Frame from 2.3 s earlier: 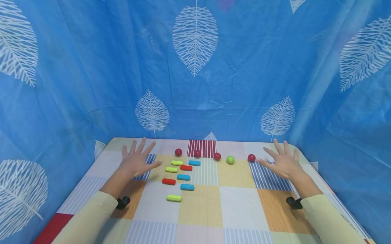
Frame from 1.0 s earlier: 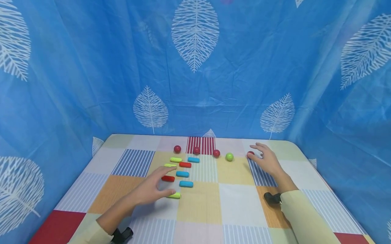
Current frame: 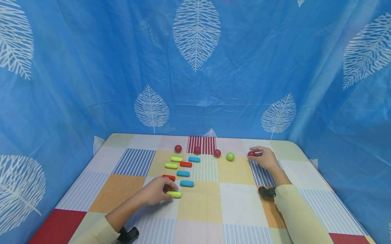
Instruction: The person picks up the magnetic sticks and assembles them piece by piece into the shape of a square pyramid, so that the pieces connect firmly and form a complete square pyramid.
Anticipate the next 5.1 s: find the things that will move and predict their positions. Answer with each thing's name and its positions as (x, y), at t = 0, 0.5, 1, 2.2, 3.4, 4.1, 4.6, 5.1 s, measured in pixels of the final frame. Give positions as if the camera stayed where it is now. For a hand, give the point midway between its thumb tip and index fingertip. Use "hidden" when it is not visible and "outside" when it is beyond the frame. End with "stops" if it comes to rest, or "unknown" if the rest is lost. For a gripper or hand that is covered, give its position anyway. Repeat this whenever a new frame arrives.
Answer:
yellow-green magnetic stick: (174, 194) (174, 194) (175, 194) (212, 187) (222, 189) (227, 187) stops
red magnetic ball: (251, 155) (251, 155) (252, 158) (241, 179) (232, 190) (239, 187) stops
left hand: (177, 197) (177, 198) (179, 198) (216, 190) (223, 190) (223, 156) (223, 151) (221, 154)
right hand: (251, 154) (251, 154) (252, 157) (241, 180) (233, 191) (237, 188) stops

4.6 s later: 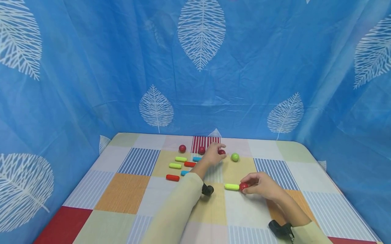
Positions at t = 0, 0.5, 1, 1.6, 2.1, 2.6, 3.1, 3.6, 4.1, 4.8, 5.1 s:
red magnetic ball: (222, 153) (221, 154) (222, 158) (222, 166) (219, 175) (217, 180) (219, 182) (219, 183) (219, 183) (219, 183) (221, 179)
left hand: (227, 151) (225, 154) (226, 158) (226, 168) (222, 177) (221, 183) (223, 185) (219, 183) (202, 182) (196, 187) (196, 188)
right hand: (243, 189) (243, 189) (244, 189) (244, 189) (245, 188) (244, 188) (243, 187) (241, 185) (233, 184) (229, 186) (230, 184)

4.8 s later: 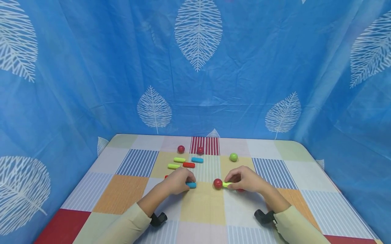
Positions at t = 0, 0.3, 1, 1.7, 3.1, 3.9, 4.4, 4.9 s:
yellow-green magnetic stick: (228, 185) (228, 182) (234, 181) stops
red magnetic ball: (218, 184) (219, 179) (226, 172) (231, 171) stops
blue magnetic stick: (191, 185) (190, 185) (195, 181) (202, 177) (214, 174) (220, 171) (223, 171) (224, 171)
left hand: (194, 188) (195, 188) (200, 185) (206, 180) (218, 176) (224, 171) (226, 172) (228, 169)
right hand: (228, 187) (228, 184) (232, 180) (233, 181) stops

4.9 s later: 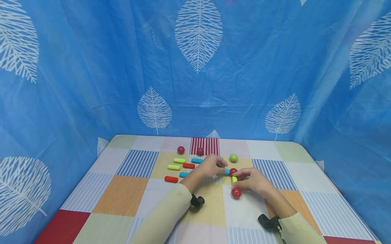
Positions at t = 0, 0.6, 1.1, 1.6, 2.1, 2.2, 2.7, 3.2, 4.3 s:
green magnetic ball: (233, 158) (233, 158) (233, 158) (232, 160) (229, 156) (229, 156) (221, 159) (217, 162) (213, 172)
left hand: (228, 169) (234, 156) (237, 158) (235, 161) (233, 157) (232, 157) (225, 160) (221, 163) (215, 172)

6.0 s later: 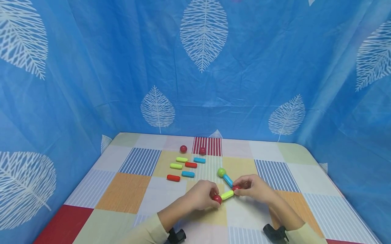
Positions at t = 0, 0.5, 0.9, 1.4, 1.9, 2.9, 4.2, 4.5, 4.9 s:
yellow-green magnetic stick: (227, 195) (221, 194) stops
red magnetic ball: (217, 200) (209, 192) stops
red magnetic stick: (173, 178) (173, 178) (173, 178) (173, 178) (173, 178) (173, 178) (183, 174) (188, 174) (197, 172)
left hand: (221, 203) (212, 195) (212, 195) (211, 195) (193, 182) (175, 178) (186, 177) (191, 177) (200, 175)
right hand: (235, 191) (233, 196) (232, 197) (232, 196) (233, 180) (228, 174) stops

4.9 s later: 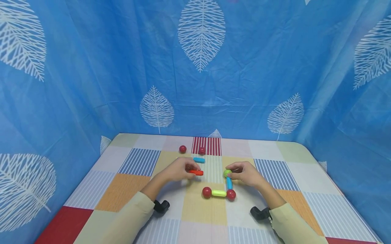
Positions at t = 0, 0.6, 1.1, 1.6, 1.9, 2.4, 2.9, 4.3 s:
red magnetic stick: (196, 172) (210, 171) (215, 172) stops
left hand: (199, 175) (213, 174) (218, 174) (220, 174) (220, 174) (209, 153) (205, 149) (212, 154)

